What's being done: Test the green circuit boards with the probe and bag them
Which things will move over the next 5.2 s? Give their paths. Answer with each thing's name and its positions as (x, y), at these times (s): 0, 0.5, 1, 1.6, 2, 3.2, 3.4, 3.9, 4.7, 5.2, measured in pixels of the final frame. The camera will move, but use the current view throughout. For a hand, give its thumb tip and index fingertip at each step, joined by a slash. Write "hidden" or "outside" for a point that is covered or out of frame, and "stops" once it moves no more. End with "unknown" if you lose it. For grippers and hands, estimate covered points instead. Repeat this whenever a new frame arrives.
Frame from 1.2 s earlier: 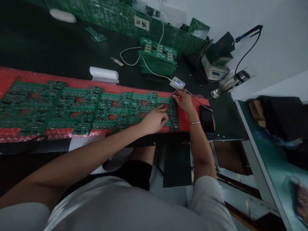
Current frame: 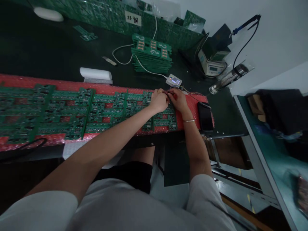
test probe with thin red and black wire: (169, 92) (172, 91) (174, 114) (173, 116) (173, 116) (173, 115) (172, 115) (175, 115) (179, 111) (180, 111)
left hand: (168, 101)/(168, 102) (167, 108)/(169, 107) (162, 111)/(167, 101) (60, 155)/(70, 144) (57, 164)/(65, 154) (58, 165)/(64, 164) (62, 165)/(67, 160) (64, 165)/(68, 165) (170, 124)/(171, 126) (171, 127)/(173, 124)
right hand: (168, 93)/(167, 94) (171, 92)/(171, 93) (173, 117)/(173, 118) (172, 118)/(173, 118) (171, 118)/(172, 119) (171, 119)/(174, 117) (171, 119)/(173, 117) (175, 119)/(177, 117) (179, 113)/(179, 114) (179, 113)/(179, 114)

